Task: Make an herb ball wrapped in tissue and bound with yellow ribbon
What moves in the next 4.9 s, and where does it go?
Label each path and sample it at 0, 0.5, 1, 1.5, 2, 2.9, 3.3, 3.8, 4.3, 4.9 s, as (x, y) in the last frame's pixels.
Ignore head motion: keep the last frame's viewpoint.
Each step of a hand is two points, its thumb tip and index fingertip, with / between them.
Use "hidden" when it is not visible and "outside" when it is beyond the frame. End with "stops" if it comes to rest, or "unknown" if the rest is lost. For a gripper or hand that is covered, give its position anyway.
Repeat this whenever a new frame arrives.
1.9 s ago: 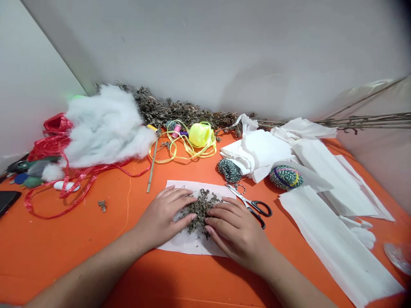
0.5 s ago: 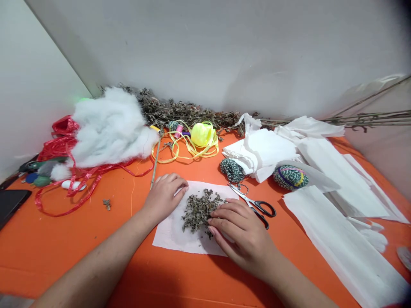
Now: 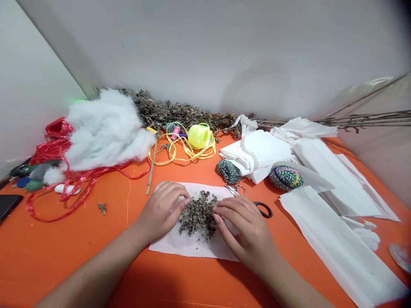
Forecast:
small pile of dried herb leaves: (199, 214) (194, 215) (207, 221) (196, 218) (201, 219) (199, 216) (202, 217) (199, 216) (201, 218) (198, 214)
left hand: (188, 198)/(189, 199) (185, 197)/(190, 189) (196, 229)/(207, 217) (196, 230)/(202, 199) (197, 226)/(204, 208) (189, 208)/(195, 195) (194, 216)/(202, 195) (192, 213)/(202, 206) (199, 241)/(210, 205) (186, 205)/(196, 194)
right hand: (219, 218)/(213, 212) (202, 223)/(194, 202) (223, 219)/(211, 211) (208, 230)/(197, 217) (210, 220)/(201, 210) (209, 227)/(204, 220) (219, 217)/(210, 207) (211, 232)/(202, 226) (213, 234)/(209, 222) (201, 244)/(200, 247)

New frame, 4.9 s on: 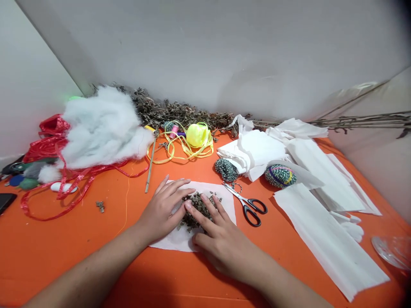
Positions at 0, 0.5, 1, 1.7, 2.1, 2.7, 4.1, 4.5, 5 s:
left hand: (185, 202)/(195, 192) (190, 207)/(197, 199) (187, 211)/(176, 223) (165, 195)/(178, 188) (162, 228)/(175, 193) (168, 217)/(176, 193) (181, 227)/(186, 179) (187, 234)/(187, 179) (197, 247)/(191, 176)
right hand: (200, 239)/(199, 243) (215, 216)/(205, 216) (213, 214)/(202, 204) (239, 203)/(225, 196) (230, 243)/(225, 194) (229, 227)/(221, 194) (231, 240)/(217, 200) (229, 230)/(218, 194) (216, 230)/(211, 208)

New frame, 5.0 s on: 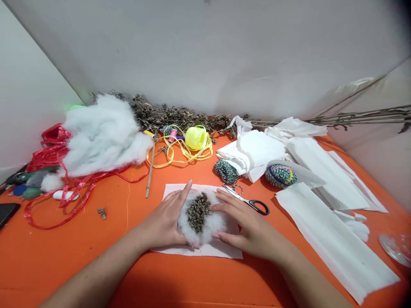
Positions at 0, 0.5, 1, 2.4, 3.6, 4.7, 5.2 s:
left hand: (199, 251)/(190, 179) (210, 248)/(197, 179) (207, 229)/(204, 189) (195, 219)/(190, 183) (194, 232)/(194, 184) (209, 231)/(202, 191) (207, 215)/(194, 179)
right hand: (218, 234)/(211, 211) (204, 219)/(198, 206) (198, 233)/(210, 189) (188, 217)/(188, 214) (197, 205)/(194, 188) (197, 248)/(201, 188) (197, 230)/(192, 196)

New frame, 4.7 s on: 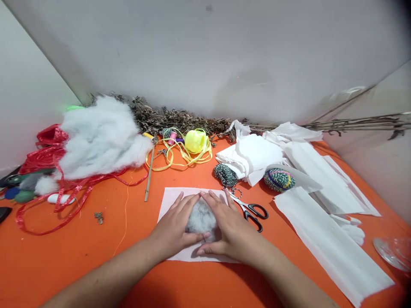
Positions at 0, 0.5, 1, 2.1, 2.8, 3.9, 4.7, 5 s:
small wad of white cotton stuffing: (201, 219) (201, 219) (199, 219) (201, 224) (200, 215) (192, 225) (203, 219) (205, 219)
left hand: (209, 236)/(202, 194) (207, 219)/(194, 183) (208, 219)/(194, 183) (208, 234)/(193, 186) (200, 218)/(197, 188) (206, 253)/(191, 192) (209, 239)/(204, 193) (204, 222)/(209, 197)
right hand: (197, 254)/(201, 192) (197, 235)/(193, 200) (198, 226)/(189, 202) (200, 215)/(191, 208) (198, 212)/(194, 194) (194, 214)/(190, 196) (241, 215)/(214, 183) (216, 208)/(203, 186)

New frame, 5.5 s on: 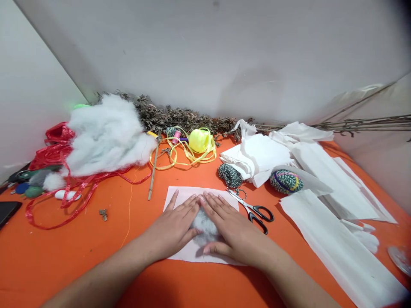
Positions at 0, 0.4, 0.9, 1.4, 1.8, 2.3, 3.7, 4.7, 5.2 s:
small wad of white cotton stuffing: (204, 226) (203, 221) (202, 219) (199, 225) (207, 220) (210, 226) (204, 226) (212, 218) (210, 225)
left hand: (200, 230)/(205, 202) (208, 231)/(205, 198) (201, 255)/(192, 187) (198, 215)/(202, 193) (207, 219)/(208, 190) (214, 200)/(216, 213) (208, 233)/(199, 187) (221, 220)/(216, 193) (222, 209)/(229, 198)
right hand: (202, 254)/(198, 200) (207, 224)/(200, 198) (212, 225)/(216, 186) (197, 212)/(195, 192) (234, 207)/(232, 184) (216, 208)/(217, 186) (201, 206)/(191, 202) (232, 198)/(221, 184) (223, 285)/(205, 291)

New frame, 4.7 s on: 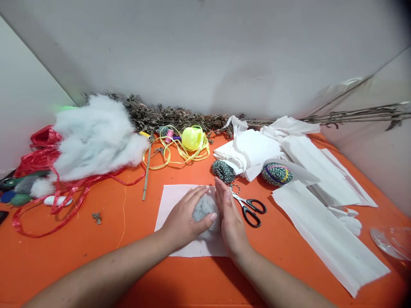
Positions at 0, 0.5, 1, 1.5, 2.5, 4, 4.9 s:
small wad of white cotton stuffing: (206, 214) (203, 220) (203, 218) (204, 211) (197, 217) (203, 215) (199, 220)
left hand: (215, 215)/(210, 189) (214, 203)/(221, 192) (216, 218)/(222, 223) (205, 211)/(221, 220) (207, 252)/(201, 188) (211, 244)/(203, 188) (199, 272)/(203, 195)
right hand: (225, 193)/(215, 180) (216, 276)/(198, 284) (192, 280)/(171, 258) (189, 234)/(174, 230) (200, 204)/(199, 182) (216, 193)/(210, 176) (193, 238)/(215, 229)

